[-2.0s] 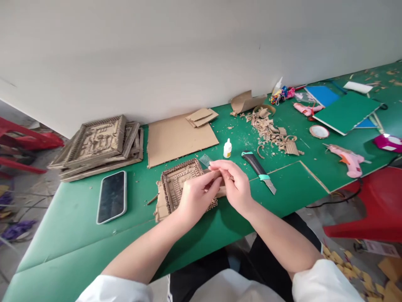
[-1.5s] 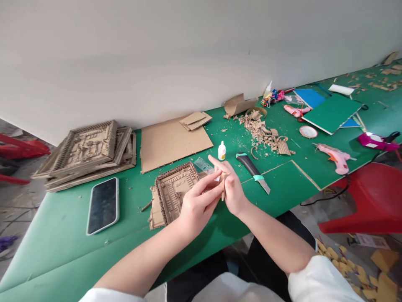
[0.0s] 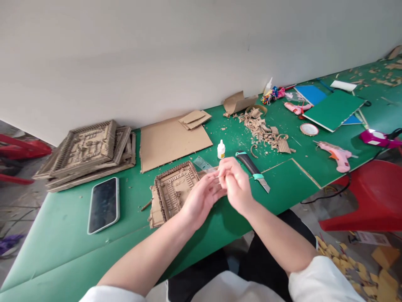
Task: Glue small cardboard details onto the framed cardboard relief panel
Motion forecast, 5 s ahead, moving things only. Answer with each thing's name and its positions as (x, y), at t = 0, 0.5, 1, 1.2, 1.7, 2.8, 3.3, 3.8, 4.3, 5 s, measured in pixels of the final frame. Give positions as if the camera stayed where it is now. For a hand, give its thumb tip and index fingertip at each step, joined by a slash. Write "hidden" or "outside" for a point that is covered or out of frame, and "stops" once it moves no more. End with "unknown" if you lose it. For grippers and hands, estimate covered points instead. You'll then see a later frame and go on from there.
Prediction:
small twisted cardboard strip: hidden hidden hidden (192, 185) (190, 184) (212, 172) hidden hidden hidden (209, 174)
left hand: (214, 176)/(223, 175) (205, 170)/(214, 168) (196, 171)/(195, 162) (199, 177)/(196, 166) (194, 165)/(193, 179) (211, 167)/(221, 166) (215, 173)/(222, 175) (217, 177)/(216, 184) (216, 174)/(222, 185) (213, 175)/(215, 183)
right hand: (224, 174)/(219, 178) (203, 179)/(201, 160) (205, 184)/(200, 161) (208, 181)/(199, 165) (210, 180)/(202, 171) (215, 172)/(208, 166) (214, 175)/(205, 166) (208, 182)/(203, 166) (211, 179)/(204, 173) (213, 180)/(202, 166)

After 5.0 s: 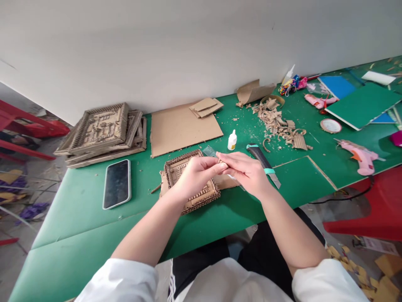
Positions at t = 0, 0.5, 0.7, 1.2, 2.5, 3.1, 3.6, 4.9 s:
small twisted cardboard strip: (222, 164) (232, 172) (231, 174) (233, 168) (221, 165) hidden hidden (236, 172)
left hand: (227, 165)/(227, 174) (229, 171)/(221, 187) (229, 176)/(227, 183) (225, 173)/(233, 172) (229, 172)/(233, 171) (230, 172)/(233, 174) (230, 169)/(232, 173) (231, 169)/(227, 155)
right hand: (225, 170)/(216, 154) (224, 178)/(216, 158) (225, 183)/(216, 164) (224, 174)/(225, 163) (226, 170)/(222, 159) (223, 174)/(220, 161) (225, 172)/(223, 156) (223, 171)/(223, 161)

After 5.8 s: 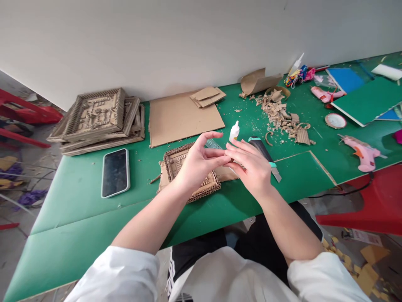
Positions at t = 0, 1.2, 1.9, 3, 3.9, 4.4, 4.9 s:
small rolled cardboard piece: hidden (231, 157) (226, 152) (228, 151) hidden hidden (195, 170)
small twisted cardboard strip: (235, 163) (239, 156) (238, 155) (239, 156) (226, 156) (235, 164) (234, 165)
left hand: (231, 157)/(222, 137) (231, 155)/(229, 140) (229, 157)/(223, 133) (231, 159)/(229, 144) (200, 173)/(201, 166) (195, 173)/(199, 168) (194, 169)/(198, 164)
right hand: (226, 161)/(222, 150) (225, 167)/(228, 144) (227, 163)/(228, 143) (233, 158)/(232, 149) (229, 157)/(223, 153) (226, 159)/(220, 156) (224, 159)/(217, 157)

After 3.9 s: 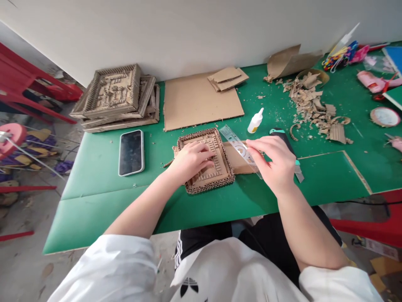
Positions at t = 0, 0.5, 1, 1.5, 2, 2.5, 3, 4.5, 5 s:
small rolled cardboard piece: hidden hidden (209, 158) (207, 158) (204, 157) (199, 160) stops
small twisted cardboard strip: (249, 147) (257, 157) (257, 159) (252, 158) (213, 153) (208, 158) stops
left hand: (214, 163)/(215, 156) (209, 162)/(213, 157) (208, 158)/(213, 153) (210, 162)/(213, 157) (210, 160)/(212, 149) (194, 154)/(205, 157) (193, 154)/(205, 157) (191, 156)/(202, 156) (191, 160)/(200, 158)
right hand: (251, 149)/(245, 144) (247, 150)/(241, 147) (245, 151)/(238, 147) (241, 153)/(235, 150) (220, 163)/(208, 159) (219, 164)/(207, 160) (225, 158)/(212, 151) (220, 164)/(209, 158) (214, 155)/(205, 157)

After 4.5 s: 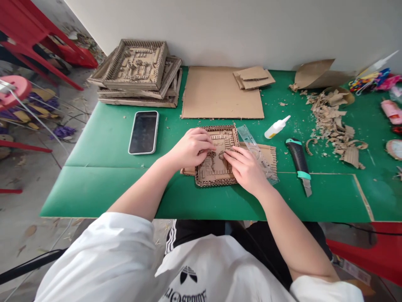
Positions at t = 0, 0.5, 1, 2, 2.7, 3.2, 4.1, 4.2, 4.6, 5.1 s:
left hand: (206, 149)/(216, 151) (205, 152)/(214, 153) (215, 160)/(222, 160) (218, 160)/(224, 159) (207, 148)/(214, 149) (212, 154)/(216, 150) (213, 154)/(215, 151) (213, 154)/(215, 151) (213, 153)/(215, 151) (209, 146)/(213, 143)
right hand: (234, 163)/(224, 154) (230, 153)/(220, 153) (230, 153)/(221, 156) (231, 157)/(222, 158) (230, 155)/(221, 154) (223, 157)/(219, 152) (224, 153)/(218, 148) stops

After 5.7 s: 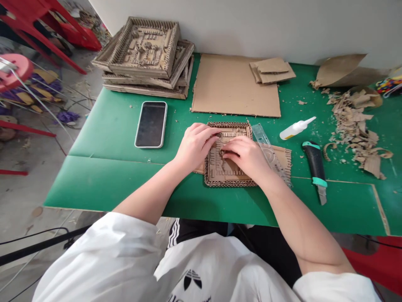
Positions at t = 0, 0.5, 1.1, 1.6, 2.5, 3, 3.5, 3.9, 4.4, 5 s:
small rolled cardboard piece: (219, 135) (221, 139) (223, 142) hidden hidden (224, 154) (225, 155) (225, 155) (225, 155) hidden
small twisted cardboard strip: (222, 154) (222, 154) (223, 153) (252, 149) (237, 155) (237, 156) (236, 158) (236, 158) (236, 158) (228, 164)
left hand: (216, 136)/(222, 131) (217, 138)/(223, 134) (219, 141)/(224, 137) (237, 153)/(237, 148) (234, 155)/(234, 152) (226, 147)/(230, 145) (227, 155)/(227, 154) (227, 155)/(227, 155) (222, 153)/(231, 151) (216, 138)/(219, 130)
right hand: (224, 154)/(219, 149) (226, 153)/(219, 150) (225, 154)/(220, 149) (254, 150)/(250, 146) (248, 156)/(235, 153) (249, 155)/(234, 153) (244, 158)/(232, 157) (244, 158)/(232, 157) (245, 157)/(233, 157) (232, 158)/(232, 161)

